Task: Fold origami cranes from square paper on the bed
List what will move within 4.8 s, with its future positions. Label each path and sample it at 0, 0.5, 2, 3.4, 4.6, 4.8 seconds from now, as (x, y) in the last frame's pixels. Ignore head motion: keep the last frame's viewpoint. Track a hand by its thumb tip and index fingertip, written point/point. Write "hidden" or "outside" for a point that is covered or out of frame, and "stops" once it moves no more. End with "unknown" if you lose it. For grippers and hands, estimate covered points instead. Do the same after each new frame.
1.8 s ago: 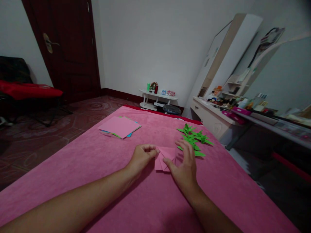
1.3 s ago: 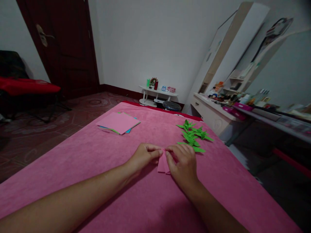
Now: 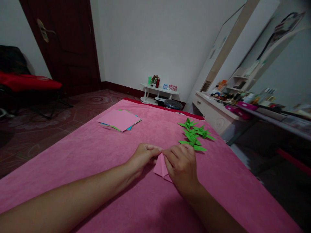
folded pink origami paper: (162, 166) (161, 162) (161, 164) (174, 160) (175, 154) (169, 140)
left hand: (164, 151)/(161, 157) (161, 146)/(161, 150) (166, 149)/(163, 151) (173, 162)/(166, 168) (174, 164)/(168, 170) (170, 152)/(166, 159)
right hand: (166, 154)/(163, 154) (166, 151)/(165, 149) (165, 154)/(165, 159) (174, 153)/(175, 150) (179, 146)/(180, 142) (174, 145)/(172, 147)

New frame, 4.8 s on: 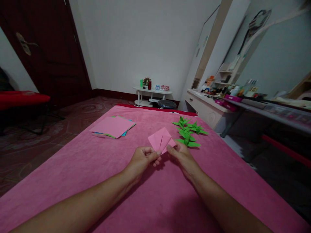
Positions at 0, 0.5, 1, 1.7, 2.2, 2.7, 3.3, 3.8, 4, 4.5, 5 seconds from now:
folded pink origami paper: (161, 140) (165, 147) (165, 148) (166, 154) (163, 148) (162, 144) (164, 146) (162, 146) (158, 141) (159, 142) (160, 143)
left hand: (164, 152)/(160, 159) (166, 157)/(160, 164) (161, 151)/(159, 159) (166, 159)/(164, 165) (158, 148)/(161, 161) (159, 155)/(163, 162) (160, 159)/(166, 163) (161, 152)/(165, 164) (156, 148)/(162, 156) (157, 148)/(163, 156) (162, 154)/(164, 161)
right hand: (166, 145)/(166, 147) (183, 136)/(178, 141) (169, 150)/(168, 147) (164, 153)/(167, 153) (162, 153)/(163, 147) (167, 145)/(170, 139) (164, 149)/(166, 141) (164, 149)/(165, 143) (168, 144)/(164, 140) (163, 150)/(163, 149) (162, 151)/(165, 153)

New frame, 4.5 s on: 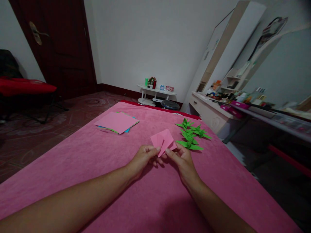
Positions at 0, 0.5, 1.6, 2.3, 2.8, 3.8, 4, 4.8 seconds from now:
folded pink origami paper: (163, 142) (164, 143) (170, 151) (163, 146) (159, 140) (160, 140) (163, 145) (167, 157)
left hand: (161, 148)/(166, 157) (166, 154)/(167, 161) (170, 157)/(167, 169) (167, 155)/(163, 160) (162, 149)/(160, 153) (164, 150)/(160, 158) (166, 154)/(163, 158) (169, 167)/(163, 170)
right hand: (167, 150)/(167, 150) (166, 151)/(168, 154) (170, 149)/(171, 152) (168, 148)/(166, 151) (160, 156)/(160, 163) (161, 154)/(163, 161) (165, 150)/(167, 151) (173, 147)/(171, 156)

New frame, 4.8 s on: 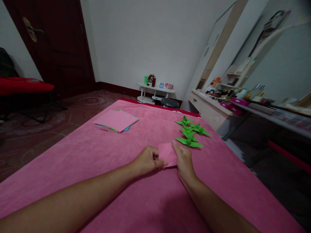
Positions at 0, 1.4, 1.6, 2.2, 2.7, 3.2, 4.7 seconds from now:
folded pink origami paper: (167, 155) (165, 146) stops
left hand: (169, 164)/(163, 167) (162, 150)/(162, 154) (161, 150)/(162, 155) (163, 150)/(163, 154) stops
right hand: (173, 144)/(171, 154) (173, 147)/(173, 135) (176, 146)/(174, 135) (176, 144)/(174, 141) (175, 144)/(174, 144) (176, 142)/(175, 141) (176, 141)/(176, 141)

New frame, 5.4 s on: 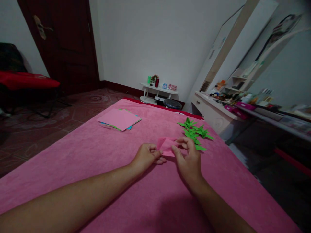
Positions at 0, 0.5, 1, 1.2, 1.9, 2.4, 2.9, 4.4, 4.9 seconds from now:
folded pink origami paper: (167, 147) (168, 148) (166, 154) (164, 155) (165, 146) (165, 146) (165, 147) (171, 143) (171, 143)
left hand: (167, 150)/(165, 153) (170, 158)/(168, 163) (167, 150)/(170, 160) (166, 148)/(170, 155) (169, 162)/(171, 152) (168, 162)/(170, 151) (163, 159)/(171, 153) (164, 147)/(168, 149) (163, 145)/(168, 147)
right hand: (175, 146)/(177, 142) (176, 146)/(173, 148) (170, 148)/(168, 148) (169, 151)/(165, 148) (173, 149)/(173, 149) (167, 157)/(166, 152) (167, 155)/(167, 151) (169, 151)/(170, 153) (168, 152)/(167, 151)

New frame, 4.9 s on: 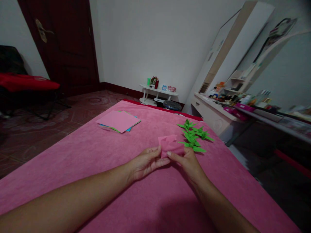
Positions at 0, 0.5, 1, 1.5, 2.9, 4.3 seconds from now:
folded pink origami paper: (170, 145) (169, 146) (168, 147) (168, 145) (166, 149) (163, 154)
right hand: (167, 154)/(166, 153) (166, 155)/(164, 152) (165, 154)/(164, 158) (165, 155)/(163, 154) (171, 150)/(167, 152) (173, 164)/(164, 162)

